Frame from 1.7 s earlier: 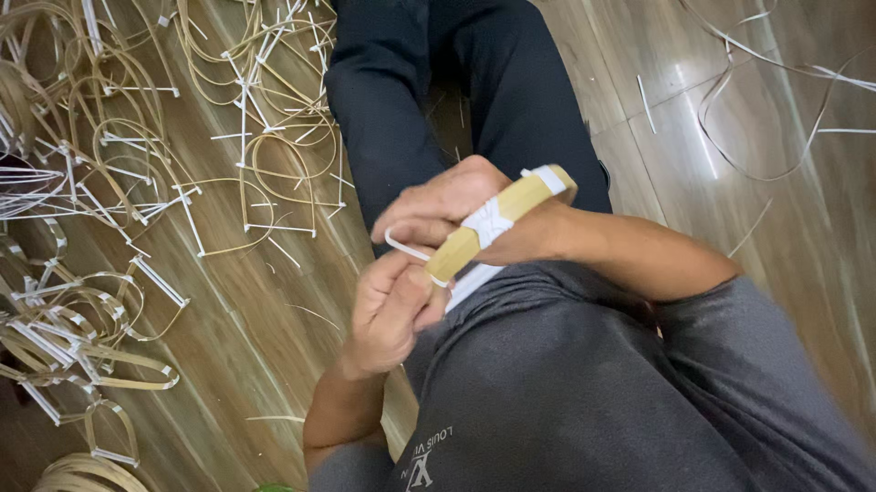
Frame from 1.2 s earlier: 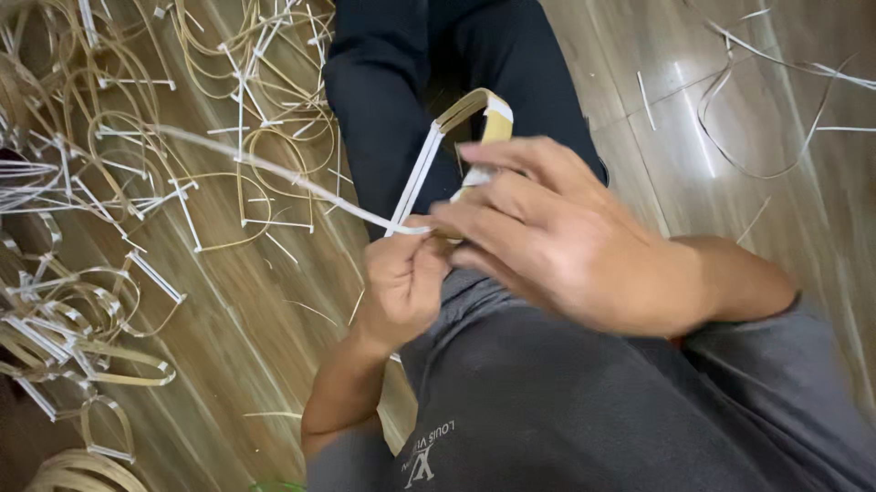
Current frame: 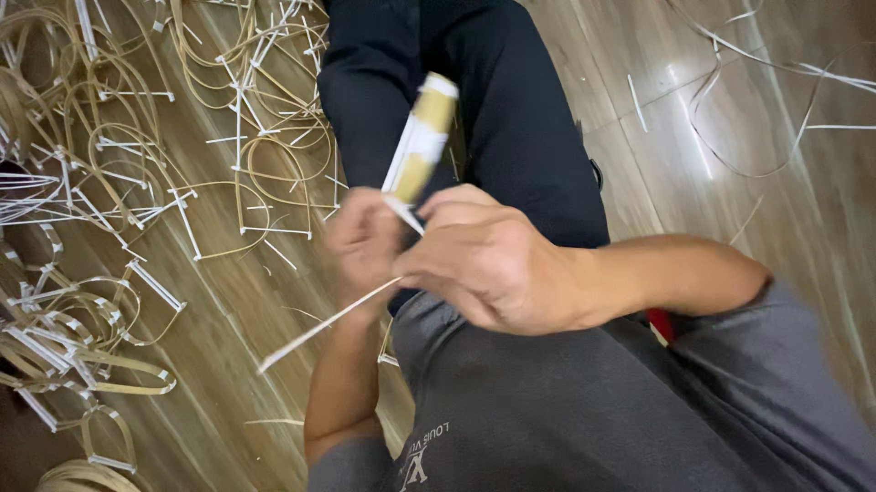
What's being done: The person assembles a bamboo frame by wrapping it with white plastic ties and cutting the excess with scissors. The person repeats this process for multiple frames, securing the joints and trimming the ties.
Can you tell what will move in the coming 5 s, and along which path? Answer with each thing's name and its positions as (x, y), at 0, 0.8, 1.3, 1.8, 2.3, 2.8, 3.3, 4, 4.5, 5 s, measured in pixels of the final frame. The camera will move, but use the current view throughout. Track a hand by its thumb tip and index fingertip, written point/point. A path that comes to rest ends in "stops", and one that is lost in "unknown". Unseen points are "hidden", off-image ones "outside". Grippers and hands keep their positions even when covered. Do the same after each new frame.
arched bamboo frame: (419, 148) (421, 158) (404, 146) (467, 187) (460, 177) (386, 139) (394, 144) (388, 144) (513, 212) (394, 166)
white plastic tie: (363, 301) (393, 267) (420, 225) (426, 222) (368, 216) (322, 253) (401, 223) (477, 249) (423, 231) (290, 252)
left hand: (400, 209)/(401, 211) (382, 217)/(385, 228) (377, 216)/(378, 226) (428, 256)/(433, 257) (408, 248)/(423, 235) (426, 227)/(420, 211) (390, 226)/(392, 230) (374, 214)/(374, 229) (444, 271)/(449, 281) (376, 248)/(393, 239)
right hand: (405, 285)/(394, 272) (428, 245)/(418, 234) (461, 244)/(450, 192) (433, 215)/(425, 214) (397, 213)/(386, 191) (400, 258)/(369, 241) (427, 225)/(420, 219) (452, 215)/(439, 185) (427, 234)/(414, 220) (422, 216)/(412, 196)

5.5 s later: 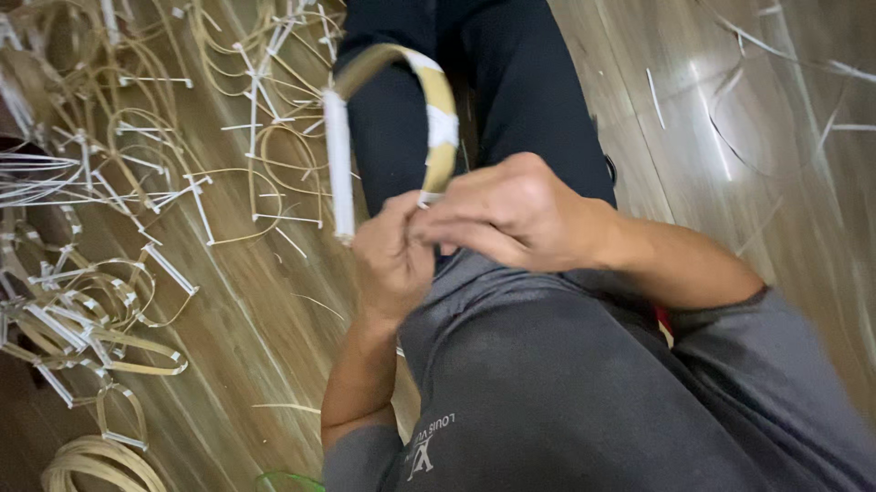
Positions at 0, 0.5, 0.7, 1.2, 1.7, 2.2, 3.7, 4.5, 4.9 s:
arched bamboo frame: (397, 144) (359, 132) (338, 135) (325, 134) (308, 147) (414, 144) (450, 173) (328, 155) (278, 166)
white plastic tie: (427, 201) (430, 190) (428, 186) (428, 200) (423, 209) (402, 216) (375, 214) (368, 239) (408, 218)
left hand: (430, 216)/(433, 200) (434, 195)/(419, 205) (435, 193)/(417, 204) (431, 191)/(420, 198) (417, 201)/(406, 207) (385, 220)/(393, 234) (405, 242)/(423, 244) (385, 203)/(388, 200) (403, 213)/(397, 192)
right hand: (438, 231)/(421, 225) (443, 200)/(433, 206) (442, 201)/(434, 213) (423, 246)/(412, 241) (432, 243)/(425, 236) (424, 238)/(412, 228) (405, 204)/(401, 195) (436, 229)/(447, 203) (410, 237)/(449, 242)

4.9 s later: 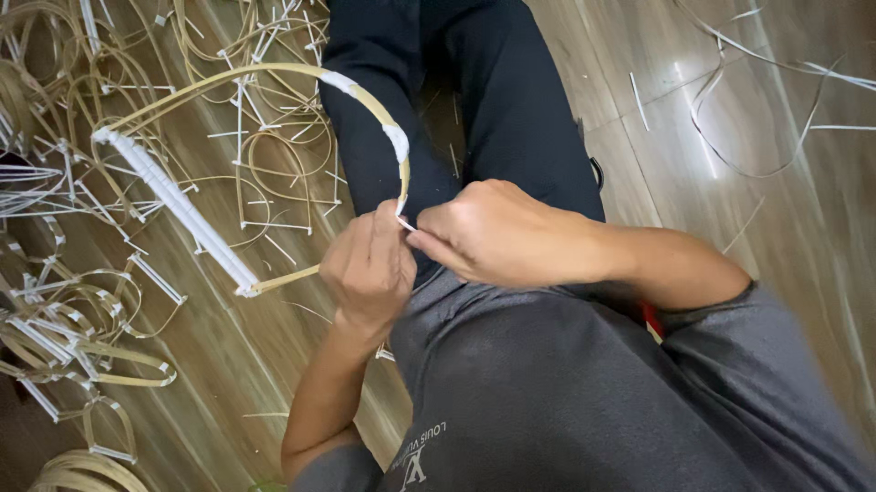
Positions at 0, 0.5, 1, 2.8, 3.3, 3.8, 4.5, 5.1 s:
arched bamboo frame: (274, 171) (385, 156) (395, 188) (331, 263) (351, 264) (339, 275) (401, 321) (427, 328)
white plastic tie: (407, 224) (396, 229) (384, 237) (256, 262) (273, 257) (272, 256) (440, 220) (434, 218)
left hand: (401, 219)/(395, 197) (391, 238)/(392, 247) (369, 236)/(372, 245) (246, 277)/(264, 276) (263, 271)/(282, 269) (275, 263)/(290, 256) (413, 212)/(408, 172) (426, 218)/(415, 179)
right hand: (408, 244)/(448, 249) (415, 242)/(447, 263) (402, 239)/(423, 256) unknown

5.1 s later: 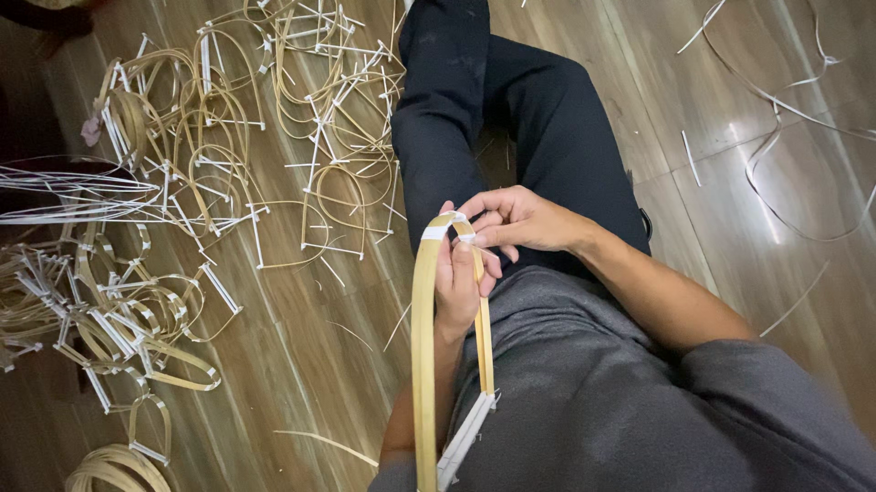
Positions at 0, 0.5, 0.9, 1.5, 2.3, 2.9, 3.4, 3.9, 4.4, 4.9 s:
arched bamboo frame: (452, 342) (455, 344) (454, 348) (448, 349) (423, 348) (412, 345) stops
white plastic tie: (468, 241) (483, 250) (486, 254) (474, 262) (458, 256) stops
left hand: (461, 240)/(454, 207) (461, 245)/(453, 211) (465, 251)/(446, 216) (482, 277)/(483, 268) (461, 273)/(464, 265) (463, 271)/(461, 263) (467, 277)/(465, 262) (456, 263)/(454, 257) stops
right hand: (476, 239)/(454, 225) (475, 236)/(453, 221) (478, 240)/(456, 229) (473, 241)/(450, 228) (466, 247)/(441, 233) (466, 247)/(441, 232) (463, 248)/(440, 236) stops

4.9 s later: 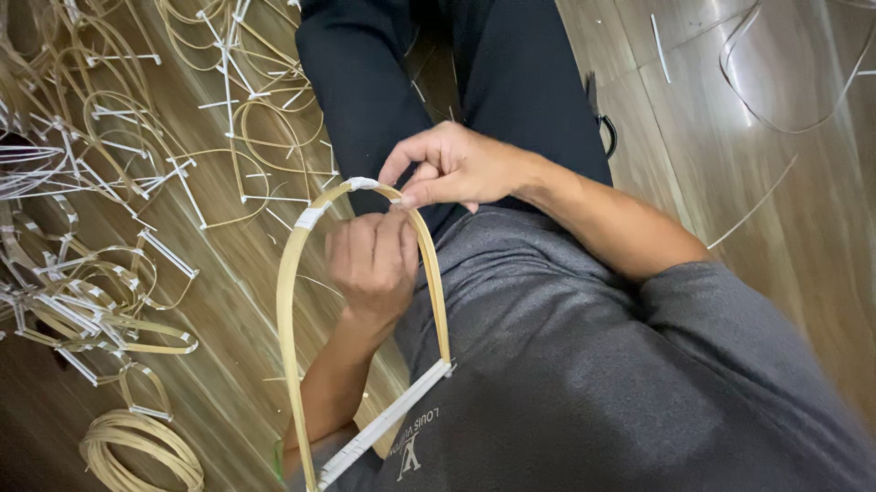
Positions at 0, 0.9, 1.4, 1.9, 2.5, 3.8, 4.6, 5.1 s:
arched bamboo frame: (361, 323) (377, 320) (384, 324) (384, 325) (389, 331) (374, 335) (368, 329) (367, 326)
left hand: (403, 215)/(400, 212) (415, 221)/(412, 220) (409, 218)/(406, 216) (410, 224)/(407, 224) (409, 227)/(401, 225) (388, 215)/(382, 207) (398, 225)/(392, 222) (402, 214)/(398, 223)
right hand: (403, 198)/(383, 187) (411, 200)/(394, 190) (410, 204)/(383, 182) (410, 206)/(381, 183) (413, 208)/(383, 185) (404, 212)/(372, 178) stops

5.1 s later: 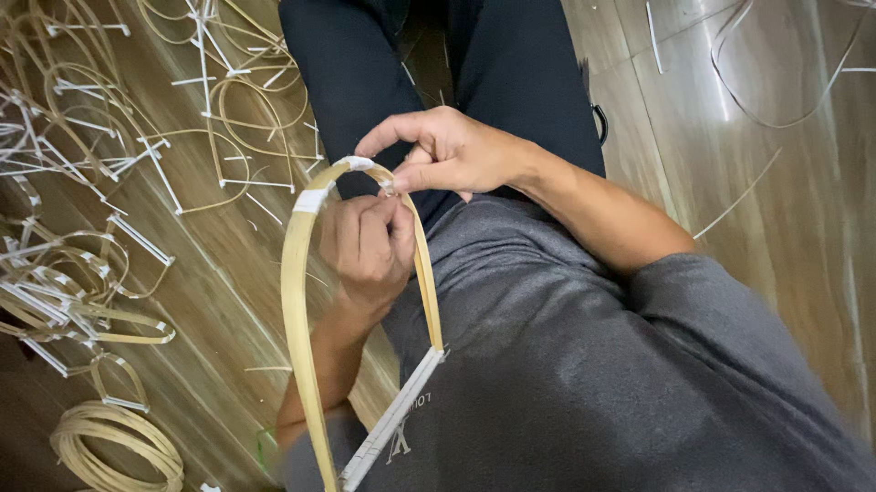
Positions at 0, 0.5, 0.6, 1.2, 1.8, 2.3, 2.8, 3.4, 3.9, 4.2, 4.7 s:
arched bamboo frame: (359, 312) (361, 321) (366, 320) (351, 317) (337, 281) (323, 253) (327, 258) (324, 281) (325, 276) (422, 249) (450, 254)
white plastic tie: (389, 187) (395, 189) (398, 188) (363, 192) (361, 177) (370, 177) (368, 159) (353, 170) hidden hidden hidden
black-handled scissors: (594, 111) (594, 111) (594, 111) (594, 111) (594, 111) (594, 111) (594, 111) (594, 111) (594, 111) (622, 87) (606, 74)
left hand: (394, 196)/(391, 204) (386, 185)/(371, 180) (388, 185)/(379, 186) (339, 194)/(336, 193) (359, 175)/(355, 178) (345, 173)/(341, 178) (316, 174)/(320, 170) (327, 161)/(321, 157) (308, 139)/(300, 137) (436, 112)/(425, 105) (473, 113)/(475, 117)
right hand: (392, 188)/(360, 155) (397, 190)/(361, 157) (400, 190)/(364, 158) (383, 190)/(352, 150) (376, 198)/(337, 132) (374, 181)/(329, 131) (368, 180)/(329, 129) (384, 206)/(345, 126) (642, 59)/(640, 17) (622, 140)/(616, 126) (606, 115)/(618, 108)

